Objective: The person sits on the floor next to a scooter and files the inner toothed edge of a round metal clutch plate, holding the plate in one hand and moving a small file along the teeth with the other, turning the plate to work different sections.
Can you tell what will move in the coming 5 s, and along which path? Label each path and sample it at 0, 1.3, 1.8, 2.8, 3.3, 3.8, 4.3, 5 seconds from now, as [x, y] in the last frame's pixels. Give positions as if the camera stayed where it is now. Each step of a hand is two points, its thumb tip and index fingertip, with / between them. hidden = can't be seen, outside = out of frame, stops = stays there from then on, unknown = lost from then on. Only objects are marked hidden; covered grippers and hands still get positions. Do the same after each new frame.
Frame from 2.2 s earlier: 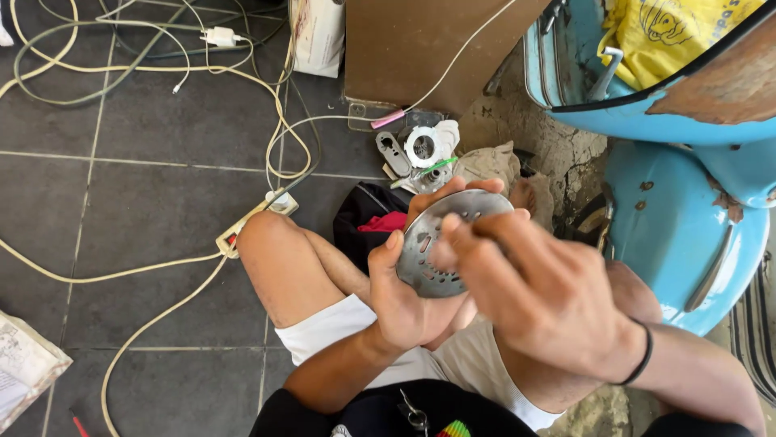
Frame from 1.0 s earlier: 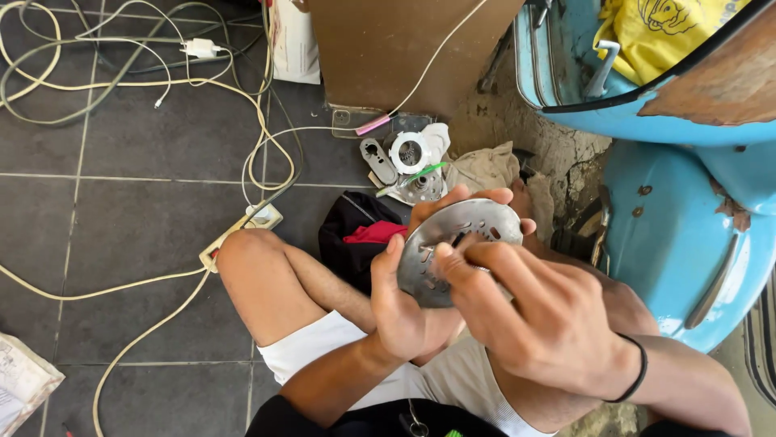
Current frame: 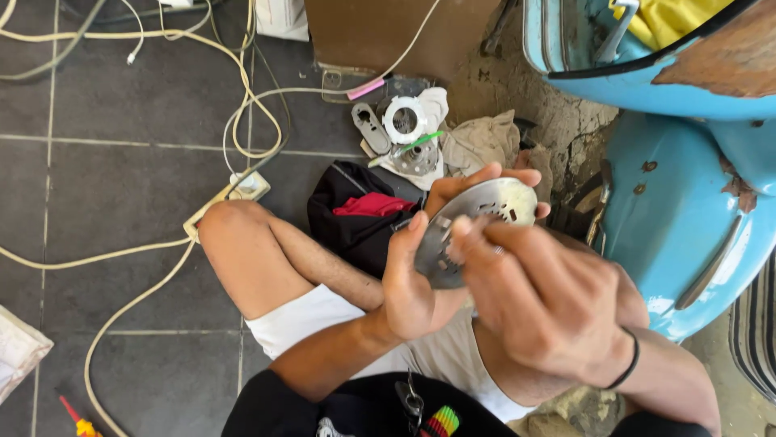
thin metal needle file: [485, 245] [476, 259] [477, 243] [570, 136] [568, 134] [553, 164] [542, 201] [547, 211]
left hand: [423, 215]/[495, 169] [418, 219]/[488, 176] [422, 216]/[488, 173] [413, 204]/[490, 156] [407, 202]/[482, 150] [416, 204]/[486, 157] [424, 216]/[478, 178] [423, 219]/[492, 181]
right hand: [476, 240]/[467, 225] [462, 259]/[451, 241] [469, 249]/[460, 230] [582, 116]/[594, 111] [540, 138]/[606, 110] [536, 160]/[597, 148] [520, 194]/[584, 183] [524, 195]/[600, 196]

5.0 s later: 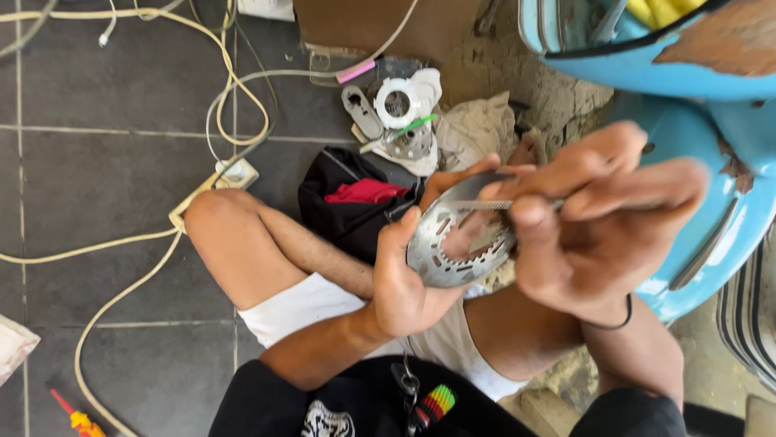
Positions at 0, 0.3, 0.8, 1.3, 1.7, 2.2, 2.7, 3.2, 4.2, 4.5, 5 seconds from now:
thin metal needle file: [548, 204] [532, 222] [521, 228] [542, 219] [534, 231] [533, 234] [496, 270] [504, 275] [488, 290] [506, 266] [492, 285]
right hand: [524, 187]/[605, 189] [500, 200]/[584, 204] [498, 212]/[577, 222] [518, 198]/[594, 212] [508, 208]/[583, 213] [506, 211]/[579, 233] [464, 264]/[471, 277] [478, 251]/[476, 237] [464, 281]/[471, 266] [486, 261]/[528, 286] [473, 277]/[476, 256]

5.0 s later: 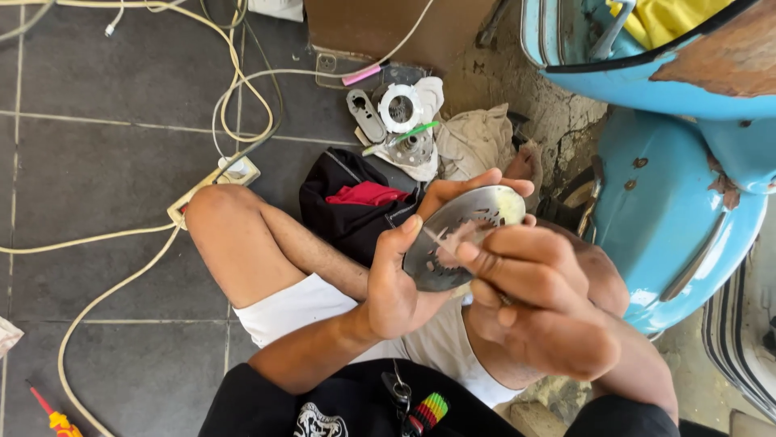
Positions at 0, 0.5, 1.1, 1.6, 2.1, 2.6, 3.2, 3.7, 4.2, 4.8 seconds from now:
thin metal needle file: [493, 290] [507, 279] [488, 293] [507, 271] [500, 270] [486, 286] [490, 275] [474, 294] [475, 295] [501, 276]
right hand: [474, 282]/[478, 261] [490, 262]/[498, 287] [456, 305]/[502, 314] [491, 264]/[523, 297] [486, 253]/[492, 277] [476, 267]/[485, 273] [470, 269]/[495, 283] [455, 296]/[465, 297] [452, 296]/[459, 284] [482, 260]/[479, 249]

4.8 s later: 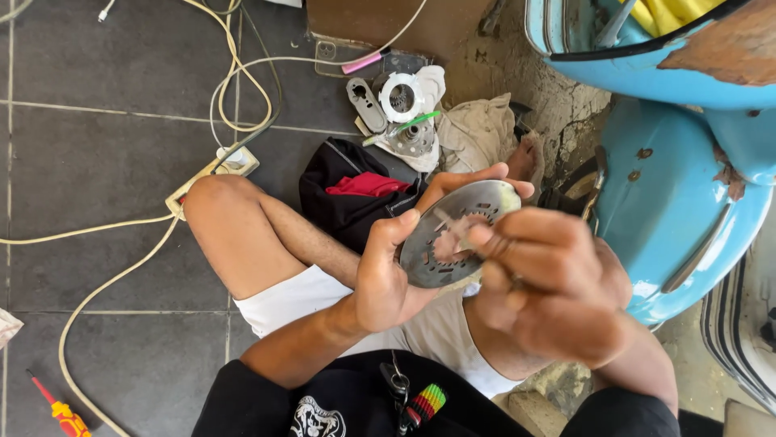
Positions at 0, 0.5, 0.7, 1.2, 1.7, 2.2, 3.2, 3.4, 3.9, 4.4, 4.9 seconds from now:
thin metal needle file: [504, 269] [497, 287] [509, 272] [497, 286] [505, 278] [509, 276] [493, 279] [508, 262] [497, 276] [484, 287] [495, 275]
left hand: [418, 214]/[501, 169] [417, 217]/[502, 170] [413, 220]/[496, 172] [415, 222]/[500, 172] [417, 224]/[499, 178] [419, 223]/[501, 175] [410, 220]/[498, 174] [413, 219]/[497, 172] [405, 219]/[491, 170] [399, 217]/[484, 171] [397, 217]/[480, 168]
right hand: [484, 253]/[482, 242] [486, 284]/[494, 295] [496, 247]/[491, 261] [474, 282]/[505, 302] [490, 263]/[508, 293] [489, 263]/[508, 290] [481, 260]/[486, 277] [492, 247]/[500, 269] [491, 252]/[491, 263] [458, 283]/[503, 313] [482, 262]/[519, 287]

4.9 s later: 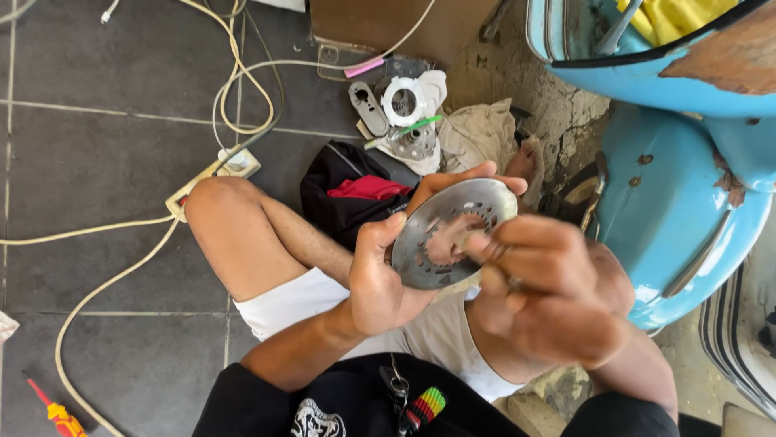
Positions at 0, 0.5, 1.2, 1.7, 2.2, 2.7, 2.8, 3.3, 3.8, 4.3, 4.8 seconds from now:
thin metal needle file: [502, 277] [516, 248] [515, 262] [526, 251] [537, 233] [521, 223] [510, 221] [488, 218] [487, 231] [478, 242] [467, 252]
left hand: [402, 217]/[487, 167] [401, 213]/[485, 161] [405, 219]/[491, 165] [402, 221]/[491, 173] [404, 225]/[491, 176] [390, 205]/[472, 157] [391, 202]/[469, 151] [397, 202]/[476, 148] [397, 217]/[476, 161] [398, 220]/[476, 164] [400, 223]/[479, 168]
right hand: [488, 263]/[527, 289] [503, 249]/[551, 280] [493, 267]/[540, 297] [515, 251]/[584, 258] [528, 227]/[593, 232] [502, 229]/[548, 250] [492, 222]/[531, 253] [485, 227]/[468, 201] [484, 235]/[472, 217] [473, 241]/[465, 228] [462, 262]/[449, 235]

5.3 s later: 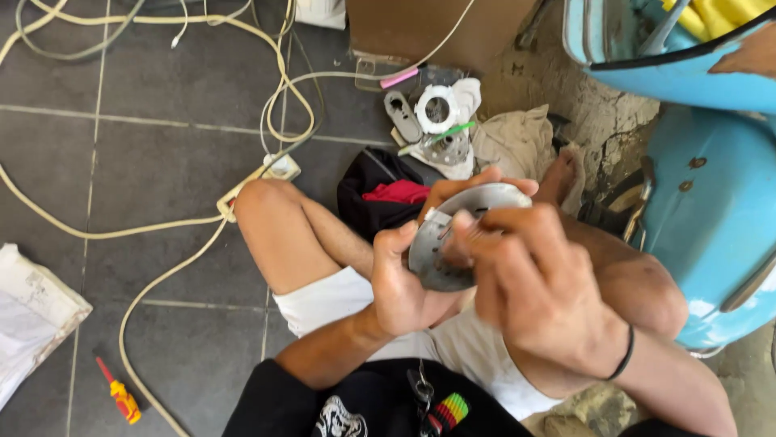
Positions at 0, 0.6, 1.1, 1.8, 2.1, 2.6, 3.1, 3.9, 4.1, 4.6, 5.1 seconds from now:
round metal clutch plate: [469, 237] [468, 264] [474, 297] [561, 255] [561, 214] [552, 162] [442, 136] [480, 194] [491, 185] [498, 191] [489, 199]
thin metal needle file: [483, 233] [469, 282] [479, 310] [586, 264] [574, 239] [588, 197] [549, 199] [498, 201] [522, 188] [534, 189] [524, 202]
left hand: [417, 223]/[494, 174] [420, 241]/[493, 195] [417, 273]/[500, 223] [486, 233]/[596, 169] [481, 202]/[581, 124] [481, 141]/[565, 112] [375, 111]/[445, 46] [429, 176]/[499, 127] [446, 156]/[528, 113] [461, 161]/[523, 137] [449, 168]/[511, 143]
right hand: [477, 238]/[464, 220] [467, 289]/[454, 268] [471, 311]/[460, 306] [566, 248]/[577, 240] [551, 233]/[555, 222] [571, 189]/[572, 181] [177, 418]/[99, 402] [478, 192]/[477, 179] [517, 183]/[508, 161] [525, 183]/[518, 167] [519, 180]/[510, 168]

